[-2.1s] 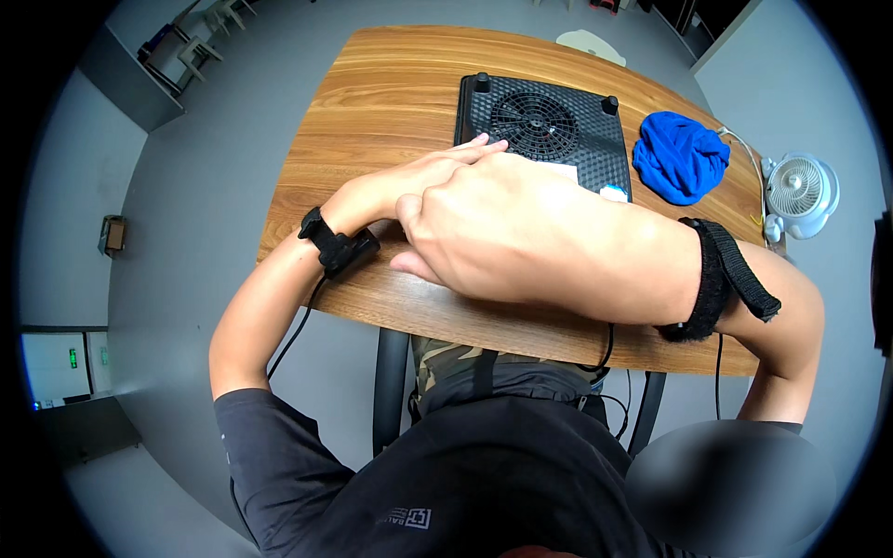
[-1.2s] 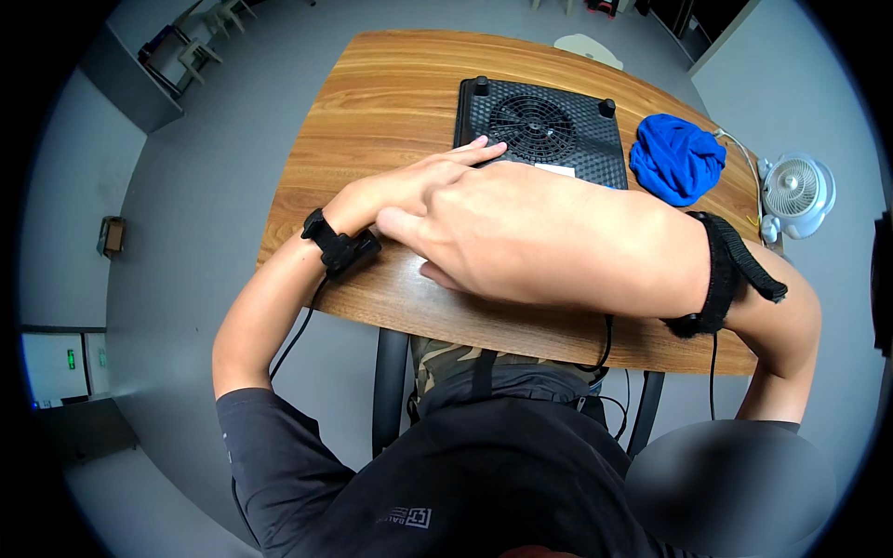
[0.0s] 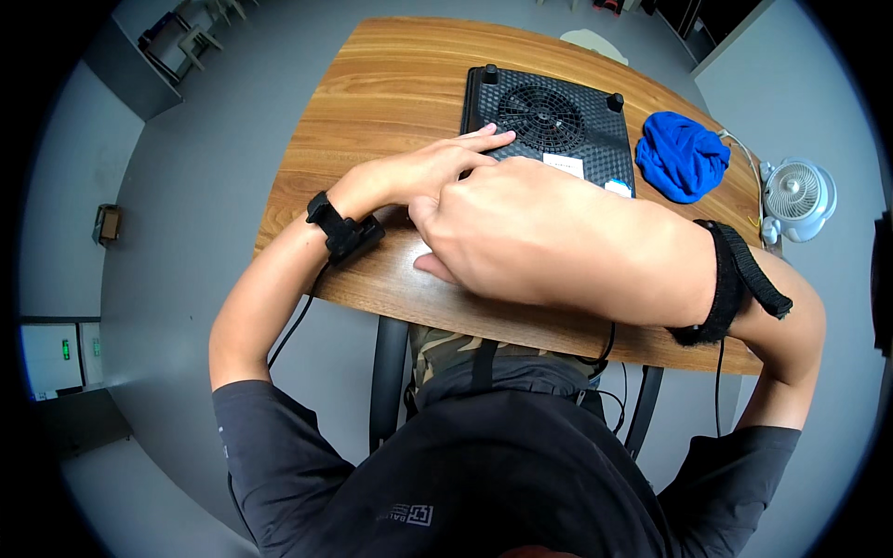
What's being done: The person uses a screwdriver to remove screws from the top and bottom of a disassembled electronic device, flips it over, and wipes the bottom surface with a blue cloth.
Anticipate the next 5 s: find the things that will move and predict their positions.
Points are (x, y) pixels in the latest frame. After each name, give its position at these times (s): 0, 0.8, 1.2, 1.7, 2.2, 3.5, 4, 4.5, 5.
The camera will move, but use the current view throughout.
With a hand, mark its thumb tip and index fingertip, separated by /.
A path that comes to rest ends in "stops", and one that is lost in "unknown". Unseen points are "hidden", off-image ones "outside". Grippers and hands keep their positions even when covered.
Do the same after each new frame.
red and white screwdriver: hidden hidden (458, 232) (444, 251) (447, 250) (544, 178) (561, 169) (605, 169) (605, 179)
left hand: (480, 221)/(519, 174) (481, 215)/(518, 155) (490, 211)/(515, 176) (480, 212)/(519, 152) (473, 213)/(518, 138) (433, 205)/(428, 195) (447, 184)/(443, 178) (485, 189)/(484, 185) (490, 189)/(486, 185)
right hand: (463, 240)/(463, 216) (450, 249)/(468, 205) (462, 249)/(480, 204) (456, 255)/(454, 217) (454, 255)/(470, 224) (565, 175)/(588, 157) (586, 172)/(596, 150) (635, 181)/(638, 156) (631, 187)/(637, 166)

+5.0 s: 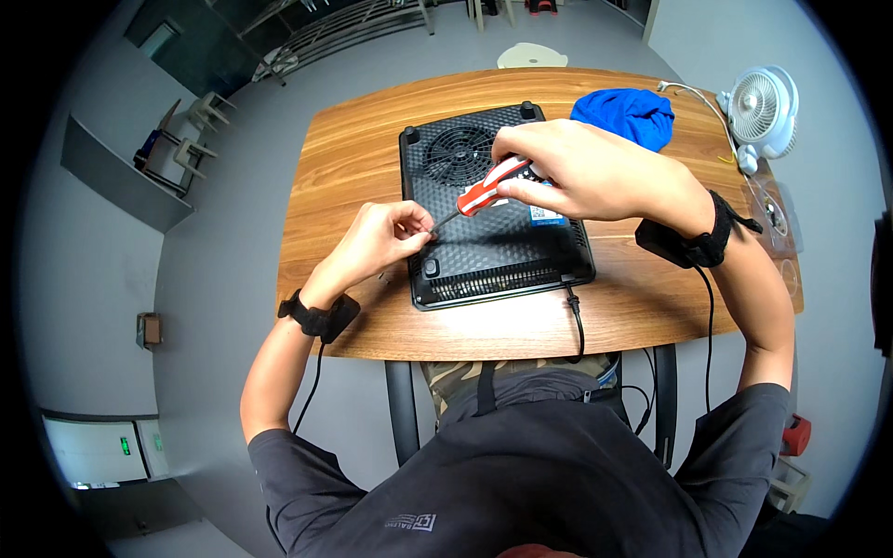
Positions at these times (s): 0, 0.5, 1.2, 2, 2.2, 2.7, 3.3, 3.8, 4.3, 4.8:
red and white screwdriver: (483, 194) (488, 192) (563, 209) (640, 247) (635, 247) (625, 249) (615, 251) (611, 241) (617, 237) (618, 244)
small metal screw: (430, 233) (434, 232) (502, 255) (589, 258) (589, 253) hidden hidden hidden hidden hidden
left hand: (428, 235)/(425, 232) (430, 234)/(429, 230) (494, 259)/(512, 235) (538, 277)/(579, 245) stops
right hand: (504, 191)/(515, 168) (509, 190)/(522, 168) (585, 201)/(592, 169) (659, 258)/(673, 227) (653, 262)/(668, 230) (637, 270)/(647, 234) (628, 269)/(634, 234) (605, 253)/(618, 206) (611, 236)/(625, 203) (611, 251)/(615, 212)

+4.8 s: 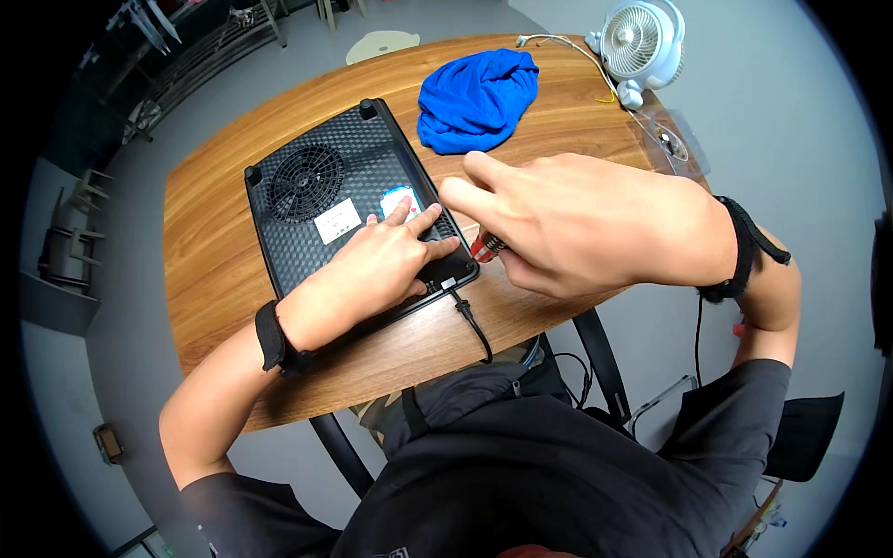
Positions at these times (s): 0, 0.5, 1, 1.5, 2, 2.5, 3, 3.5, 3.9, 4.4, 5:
right hand: (479, 258)/(473, 209) (473, 266)/(471, 218) (473, 267)/(462, 216) (468, 271)/(461, 222) (478, 269)/(472, 226) (478, 262)/(471, 221) (473, 270)/(461, 218) (481, 260)/(466, 220) (491, 261)/(481, 219) (494, 258)/(488, 236) (500, 245)/(489, 229)

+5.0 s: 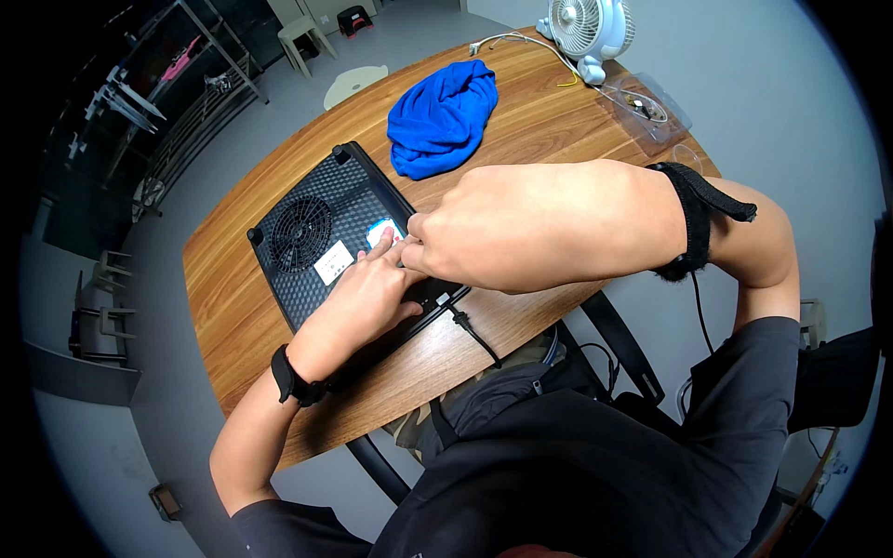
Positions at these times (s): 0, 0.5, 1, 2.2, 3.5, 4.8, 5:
red and white screwdriver: hidden (444, 240) (338, 266) (314, 254) (340, 172) (338, 103) (336, 106)
small metal screw: hidden hidden hidden (291, 317) (290, 246) (337, 126) hidden
left hand: (415, 314)/(433, 266) (413, 307)/(430, 252) (295, 347)/(293, 332) (290, 322)/(285, 320) (314, 289)/(284, 226) (365, 298)/(376, 204) (365, 298)/(377, 204)
right hand: (460, 257)/(450, 244) (467, 227)/(441, 197) (374, 255)/(339, 224) (362, 244)/(325, 204) (376, 161)/(355, 125) (349, 95)/(340, 83) (344, 97)/(334, 87)

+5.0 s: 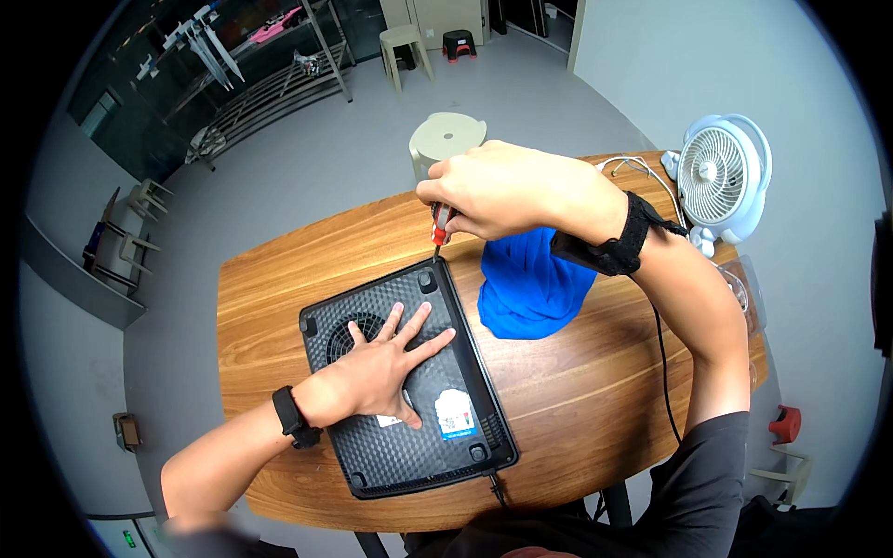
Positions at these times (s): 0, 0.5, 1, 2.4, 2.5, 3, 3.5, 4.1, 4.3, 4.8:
red and white screwdriver: (441, 230) (432, 233) (428, 239) (427, 235) (427, 238) (430, 235) (427, 233) (430, 237) (425, 231) (423, 238)
right hand: (455, 223)/(444, 201) (449, 224)/(443, 204) (431, 231)/(433, 207) (402, 205)/(412, 192) (406, 210)/(417, 193) (410, 213)/(424, 185) (405, 211)/(418, 186) (405, 206)/(421, 178) (400, 209)/(404, 180) (408, 210)/(430, 195)

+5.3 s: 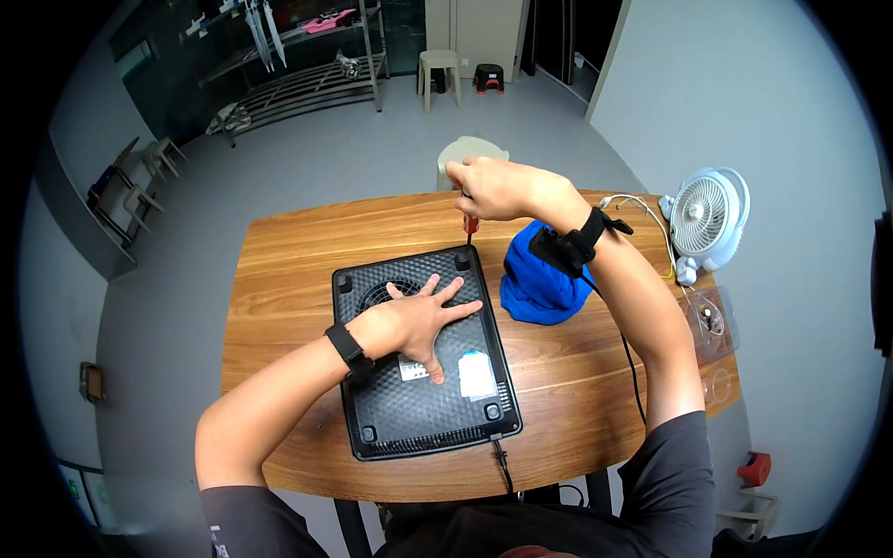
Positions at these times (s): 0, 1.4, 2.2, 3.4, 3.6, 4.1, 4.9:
red and white screwdriver: (470, 220) (473, 221) (473, 217) (481, 215) (475, 216) (472, 216) (464, 193)
right hand: (453, 195)/(461, 185) (466, 204)/(474, 192) (476, 206)/(476, 191) (480, 203)/(485, 182) (477, 203)/(479, 182) (471, 204)/(475, 184) (466, 185)/(467, 163)

